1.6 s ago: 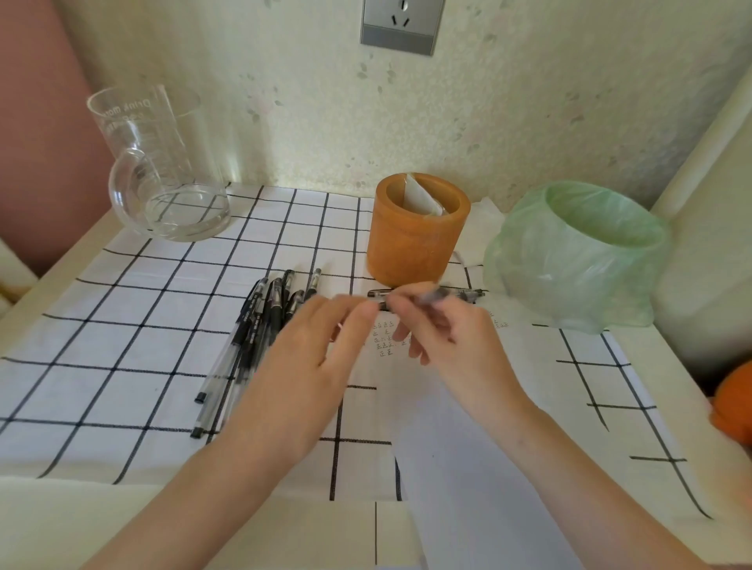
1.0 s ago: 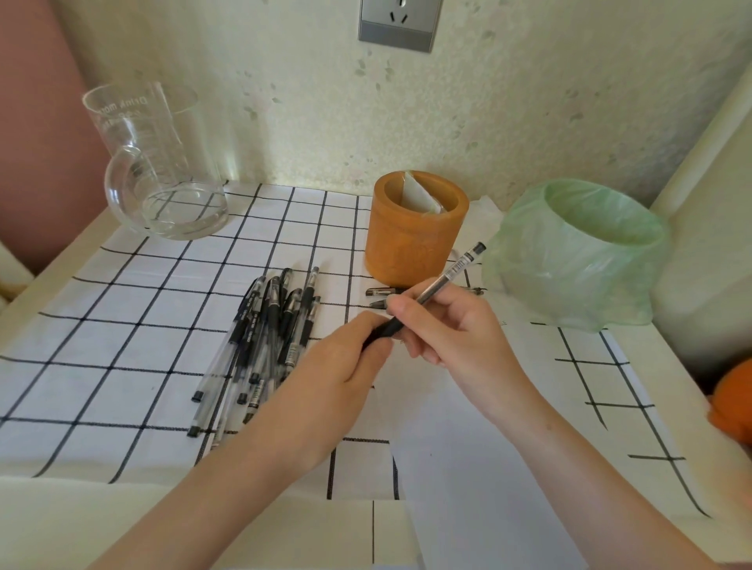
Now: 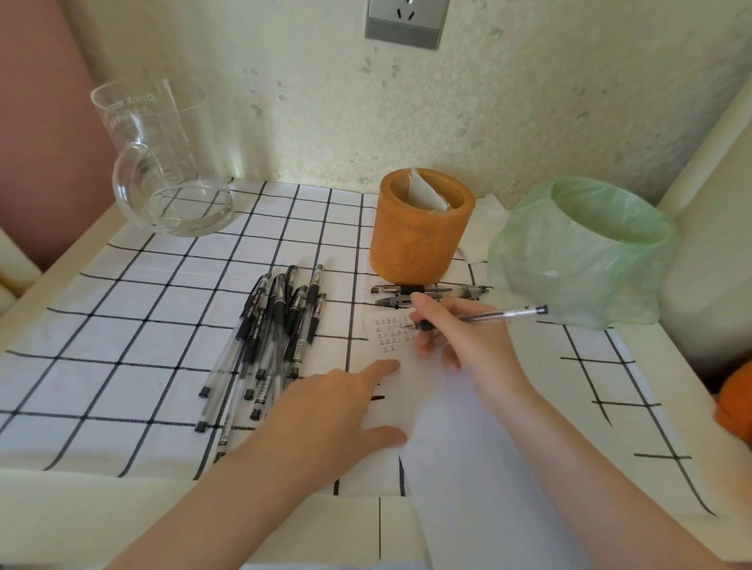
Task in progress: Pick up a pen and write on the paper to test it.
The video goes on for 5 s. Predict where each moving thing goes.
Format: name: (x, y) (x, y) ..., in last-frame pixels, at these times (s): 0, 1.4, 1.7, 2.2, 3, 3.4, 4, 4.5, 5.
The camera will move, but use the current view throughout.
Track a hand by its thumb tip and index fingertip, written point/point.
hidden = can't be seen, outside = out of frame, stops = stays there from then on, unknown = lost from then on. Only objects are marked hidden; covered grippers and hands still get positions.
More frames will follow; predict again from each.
black gel pen with clear barrel: (476, 317) (461, 309) (461, 308) (460, 308) (479, 305) (487, 309) (477, 309) (443, 310) (441, 314)
pen cap with black clip: (376, 397) (377, 403) (377, 402) (376, 402) (375, 382) (372, 338) (374, 340) (372, 333) (388, 344)
left hand: (414, 422)/(410, 345) (412, 424)/(409, 351) (411, 423)/(408, 351) (410, 421)/(408, 350) (411, 397)/(402, 338) (386, 339)/(377, 265) (395, 347)/(382, 266) (397, 334)/(395, 357) (392, 340)/(397, 376)
right hand: (417, 295)/(413, 319) (412, 312)/(424, 342) (413, 308)/(421, 335) (409, 310)/(419, 337) (427, 281)/(419, 319) (447, 284)/(459, 309) (432, 288)/(456, 317) (420, 303)/(402, 319) (423, 309)/(403, 326)

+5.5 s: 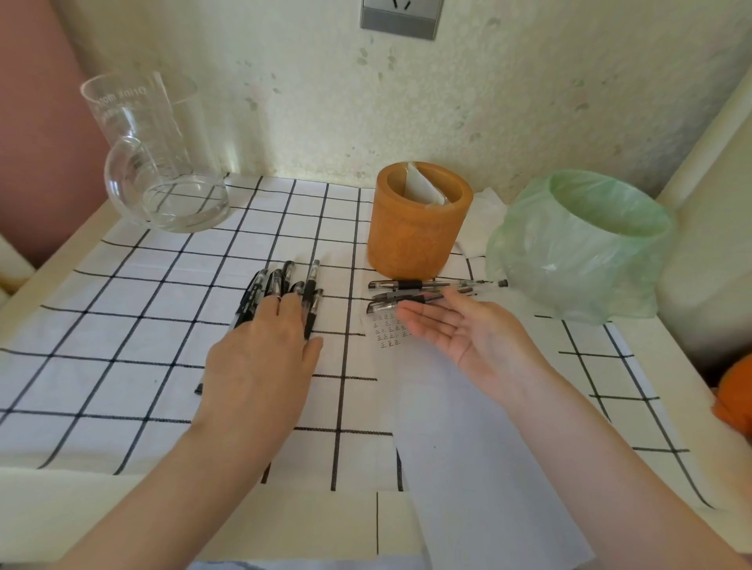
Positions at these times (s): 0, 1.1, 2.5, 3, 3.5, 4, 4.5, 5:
black gel pen with white refill: (308, 299) (407, 314) (498, 283) (485, 307) (468, 306) stops
pen cap with black clip: hidden hidden (374, 374) (378, 396) stops
left hand: (321, 321)/(298, 310) (377, 313)/(397, 334) (413, 379)/(405, 334) (418, 421)/(416, 344) stops
right hand: (439, 286)/(415, 298) (393, 303)/(383, 291) (452, 270)/(459, 287) (417, 290)/(435, 327) (417, 299)/(431, 330) stops

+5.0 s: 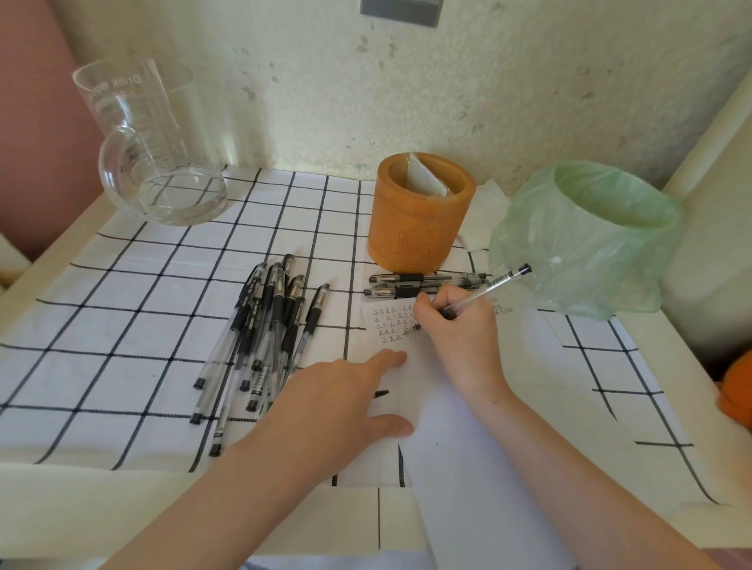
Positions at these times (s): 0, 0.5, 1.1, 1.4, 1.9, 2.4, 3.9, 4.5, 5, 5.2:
black gel pen with white refill: (470, 300) (469, 299) (468, 299) (470, 297) (479, 296) (491, 302) (445, 316) (418, 295) (430, 275) (427, 275)
gel pen with blue barrel: (303, 340) (303, 340) (303, 340) (303, 340) (303, 340) (303, 340) (303, 340) (303, 340) (303, 340) (321, 330)
pen cap with black clip: (380, 394) (380, 393) (380, 393) (379, 393) (380, 392) (381, 333) (375, 335) (367, 322) (383, 275) (382, 278)
left hand: (416, 412)/(417, 339) (416, 413)/(414, 339) (417, 412)/(415, 340) (416, 413)/(417, 341) (417, 414)/(415, 340) (391, 332)/(379, 261) (389, 337)/(397, 356) (394, 313)/(391, 337) (336, 330)/(303, 314) (328, 324)/(306, 327)
right hand: (419, 295)/(433, 323) (421, 297)/(439, 324) (419, 298)/(435, 324) (421, 300)/(438, 326) (421, 290)/(434, 315) (451, 275)/(469, 305) (421, 307)/(406, 328) (400, 299)/(388, 316) (438, 262)/(415, 279) (429, 277)/(408, 281)

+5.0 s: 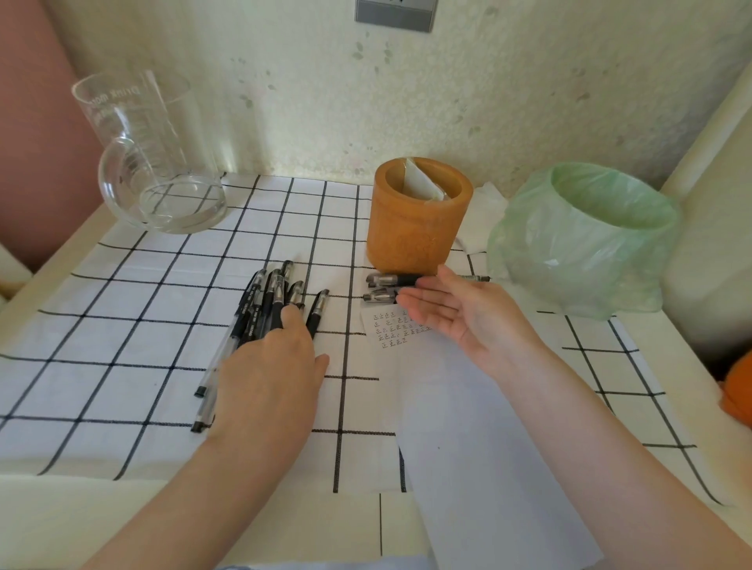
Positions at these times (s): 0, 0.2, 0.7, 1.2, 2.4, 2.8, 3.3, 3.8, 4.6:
gel pen with blue barrel: (311, 329) (318, 339) (454, 311) (445, 302) (507, 294) (477, 304) stops
pen cap with black clip: (320, 302) (326, 305) (380, 310) hidden (388, 398) stops
left hand: (335, 336)/(303, 320) (328, 330)/(306, 334) (359, 304)/(376, 304) (392, 327)/(406, 354) (432, 433)/(426, 340) stops
right hand: (437, 267)/(414, 283) (428, 281)/(407, 286) (385, 307)/(385, 303) (389, 303)/(412, 324) (430, 281)/(454, 314) (424, 297)/(440, 327) (423, 299)/(438, 329) stops

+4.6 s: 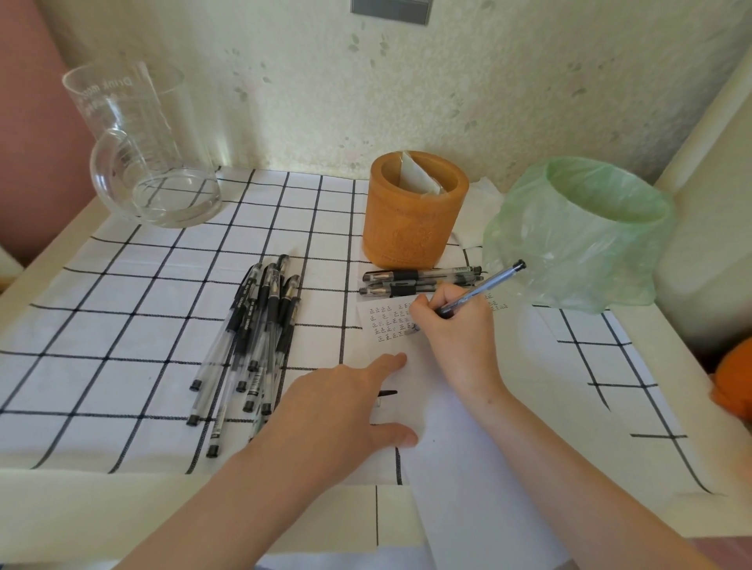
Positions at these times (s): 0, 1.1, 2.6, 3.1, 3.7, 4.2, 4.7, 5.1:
gel pen with blue barrel: (468, 296) (482, 297) (441, 284) (426, 269) (426, 269) (426, 269) hidden hidden
black gel pen with dark refill: hidden hidden hidden hidden (398, 328) (439, 304) (482, 284) (487, 303)
pen cap with black clip: (387, 393) (385, 334) (395, 302) (380, 274) hidden hidden hidden hidden
pen cap with black clip: hidden hidden hidden hidden hidden hidden (358, 370) (379, 404)
left hand: (423, 423)/(417, 337) (402, 337)/(374, 250) (363, 320)/(337, 335) (293, 325)/(251, 326) (362, 303)/(369, 347) (393, 327)/(402, 349) (417, 348)/(404, 348) (425, 413)/(423, 332)
right hand: (418, 298)/(436, 322) (432, 272)/(459, 307) (433, 270)/(417, 292) (428, 277)/(410, 274) (378, 316)/(368, 305) (384, 318)/(395, 329) (431, 283)/(454, 304) (426, 287)/(434, 309)

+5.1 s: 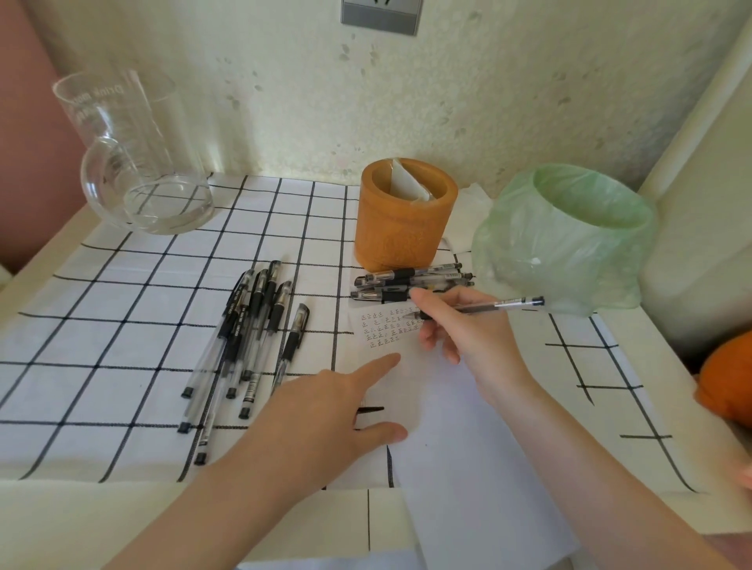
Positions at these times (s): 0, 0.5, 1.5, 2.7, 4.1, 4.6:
black gel pen with dark refill: (476, 308) (469, 299) (468, 298) (468, 296) (443, 307) (430, 306)
pen cap with black clip: (370, 409) (371, 414) (370, 415) (370, 415) (379, 343) (375, 339)
left hand: (415, 417)/(414, 337) (409, 417)/(407, 339) (407, 415)/(406, 340) (406, 416)/(404, 343) (395, 346)/(395, 370) (400, 337)/(387, 359)
right hand: (416, 293)/(425, 314) (422, 296)/(437, 324) (420, 299)/(441, 322) (422, 300)/(445, 321) (429, 295)/(407, 321) (413, 297)/(394, 321)

